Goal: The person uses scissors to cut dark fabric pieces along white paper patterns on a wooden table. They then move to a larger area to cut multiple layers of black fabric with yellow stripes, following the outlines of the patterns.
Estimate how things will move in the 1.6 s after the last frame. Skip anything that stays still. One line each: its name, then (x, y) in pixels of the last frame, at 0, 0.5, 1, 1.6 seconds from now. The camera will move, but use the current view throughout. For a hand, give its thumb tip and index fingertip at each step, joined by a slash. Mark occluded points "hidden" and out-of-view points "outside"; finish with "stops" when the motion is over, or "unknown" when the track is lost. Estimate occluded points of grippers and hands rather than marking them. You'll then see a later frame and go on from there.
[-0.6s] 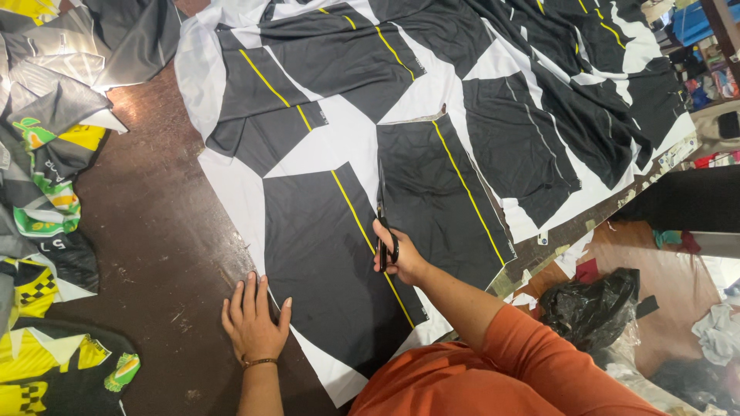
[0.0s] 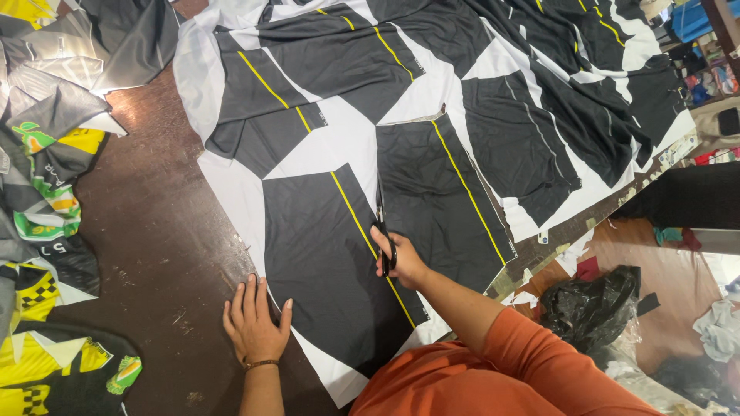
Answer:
black-handled scissors: (385, 236) (384, 218) (384, 205) (385, 191)
right hand: (372, 235)/(379, 252) (372, 218)/(375, 236) (371, 202)/(375, 219) (371, 190)/(376, 207)

